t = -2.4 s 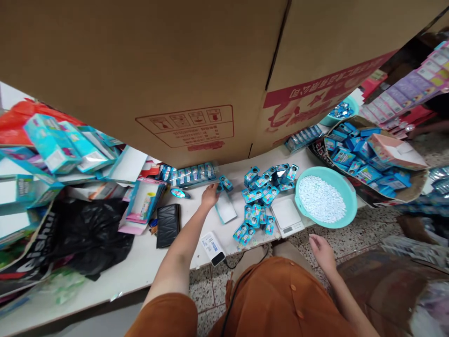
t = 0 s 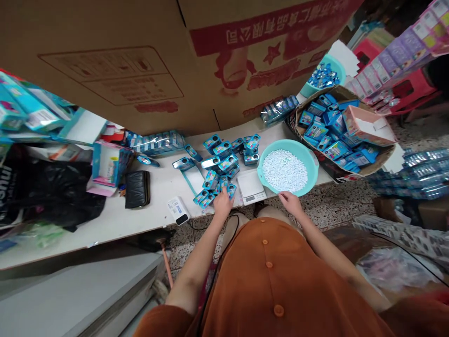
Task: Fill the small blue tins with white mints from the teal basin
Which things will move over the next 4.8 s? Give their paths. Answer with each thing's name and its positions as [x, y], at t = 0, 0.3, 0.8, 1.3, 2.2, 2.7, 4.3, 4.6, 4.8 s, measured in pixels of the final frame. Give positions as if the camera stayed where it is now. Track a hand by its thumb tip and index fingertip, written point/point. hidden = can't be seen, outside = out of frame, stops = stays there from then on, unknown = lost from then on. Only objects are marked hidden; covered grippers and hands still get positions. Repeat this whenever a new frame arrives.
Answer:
small blue tin: [231, 190] [235, 195] [251, 183] stops
left hand: [233, 197]/[226, 189] [235, 202]/[231, 193] [251, 190]/[248, 182] [248, 200]/[236, 188] [248, 215]/[242, 209] [237, 190]/[236, 182] unknown
right hand: [281, 195]/[277, 196] [289, 187]/[286, 188] [289, 186]/[286, 187] [288, 186]/[285, 188] [287, 187]/[284, 189] [283, 186]/[282, 185] stops

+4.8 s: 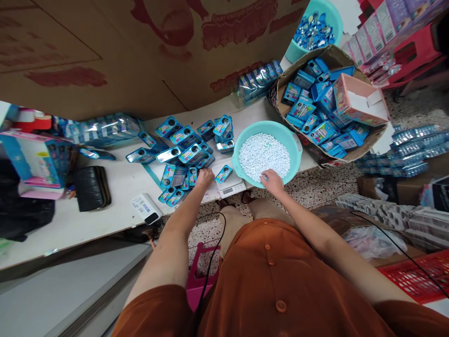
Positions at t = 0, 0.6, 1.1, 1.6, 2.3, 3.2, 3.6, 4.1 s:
left hand: [209, 175]/[210, 174] [207, 185]/[208, 183] [212, 208]/[212, 208] [216, 194]/[214, 193] [218, 188]/[213, 184] [201, 220]/[201, 217] [205, 220]/[205, 218] [205, 219]/[205, 217]

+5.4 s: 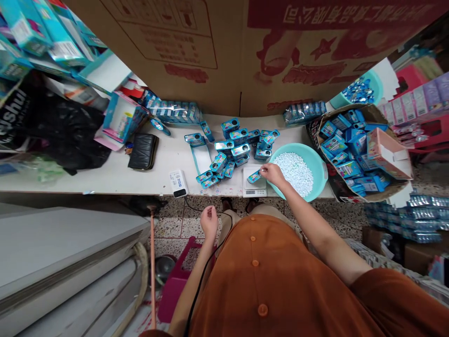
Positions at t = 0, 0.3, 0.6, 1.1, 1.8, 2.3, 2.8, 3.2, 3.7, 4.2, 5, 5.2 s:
small blue tin: [254, 177] [254, 177] [254, 177] [254, 177] [254, 177] [254, 177] [254, 177] [254, 177] [254, 177] [254, 177] [259, 177] [249, 188]
left hand: [213, 208]/[213, 207] [212, 207]/[212, 206] [212, 208]/[212, 207] [218, 205]/[218, 203] [228, 194]/[228, 193] [243, 179]/[243, 175] [245, 178]/[246, 173] [241, 187]/[239, 187] [282, 184]/[278, 177] [241, 185]/[238, 185] [259, 183]/[258, 176] [248, 194]/[249, 185]
right hand: [262, 172]/[260, 172] [261, 171]/[259, 170] [265, 171]/[262, 172] [274, 173]/[271, 175] [287, 187]/[285, 191] [292, 193]/[289, 195] stops

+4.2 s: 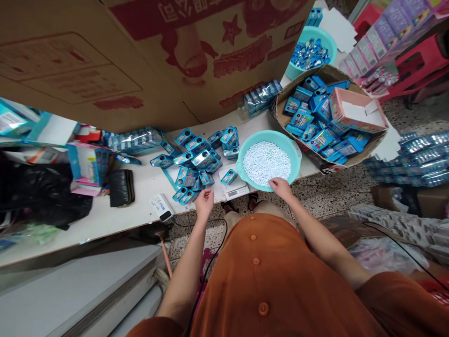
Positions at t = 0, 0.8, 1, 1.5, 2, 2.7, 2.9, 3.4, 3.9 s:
small blue tin: [229, 177] [232, 177] [221, 193] [145, 188] [158, 169] [154, 164] stops
small blue tin: hidden hidden hidden hidden hidden hidden hidden [164, 194] [179, 178]
left hand: [213, 191]/[212, 192] [232, 184]/[230, 177] [221, 199]/[220, 190] [148, 192]/[144, 185] [157, 175]/[156, 169] [154, 169]/[155, 160] [160, 168]/[151, 154] [167, 193]/[157, 179] [181, 184]/[179, 177]
right hand: [271, 182]/[269, 185] [271, 184]/[270, 185] [271, 184]/[271, 184] [249, 192]/[252, 191] [251, 217]/[256, 216] [240, 211]/[245, 210] [238, 212]/[242, 212] [233, 209]/[237, 208] [238, 209]/[241, 208]

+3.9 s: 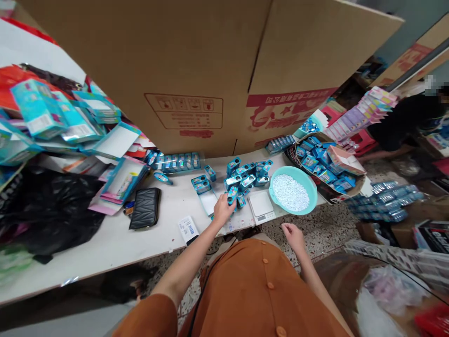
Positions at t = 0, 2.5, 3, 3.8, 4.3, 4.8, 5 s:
small blue tin: [232, 196] [292, 203] [295, 195] [301, 190] [301, 190] [299, 191] [293, 189]
left hand: [234, 200]/[231, 195] [302, 203]/[291, 197] [301, 199]/[296, 191] [306, 194]/[302, 187] [306, 195]/[302, 186] [305, 190]/[300, 184] [300, 190]/[295, 184]
right hand: [284, 226]/[282, 227] [294, 182]/[293, 189] [312, 174]/[311, 177] [319, 170]/[315, 179] [319, 171]/[316, 179] [320, 173]/[314, 178] [311, 180]/[307, 185]

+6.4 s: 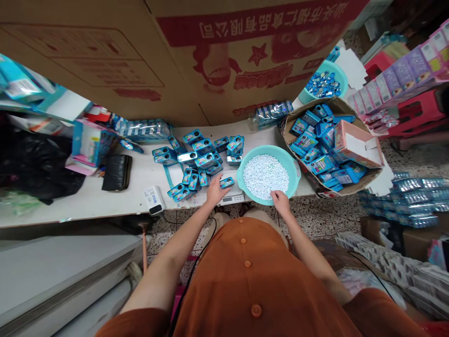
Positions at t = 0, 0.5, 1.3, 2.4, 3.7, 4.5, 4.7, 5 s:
small blue tin: [227, 183] [225, 183] [225, 183] [246, 182] [247, 183] [223, 186] stops
left hand: [229, 188]/[223, 176] [214, 206]/[205, 196] [226, 190]/[221, 178] [247, 185]/[249, 176] [249, 189]/[250, 180] [227, 191]/[217, 185] [223, 193]/[214, 187] [223, 190]/[216, 185]

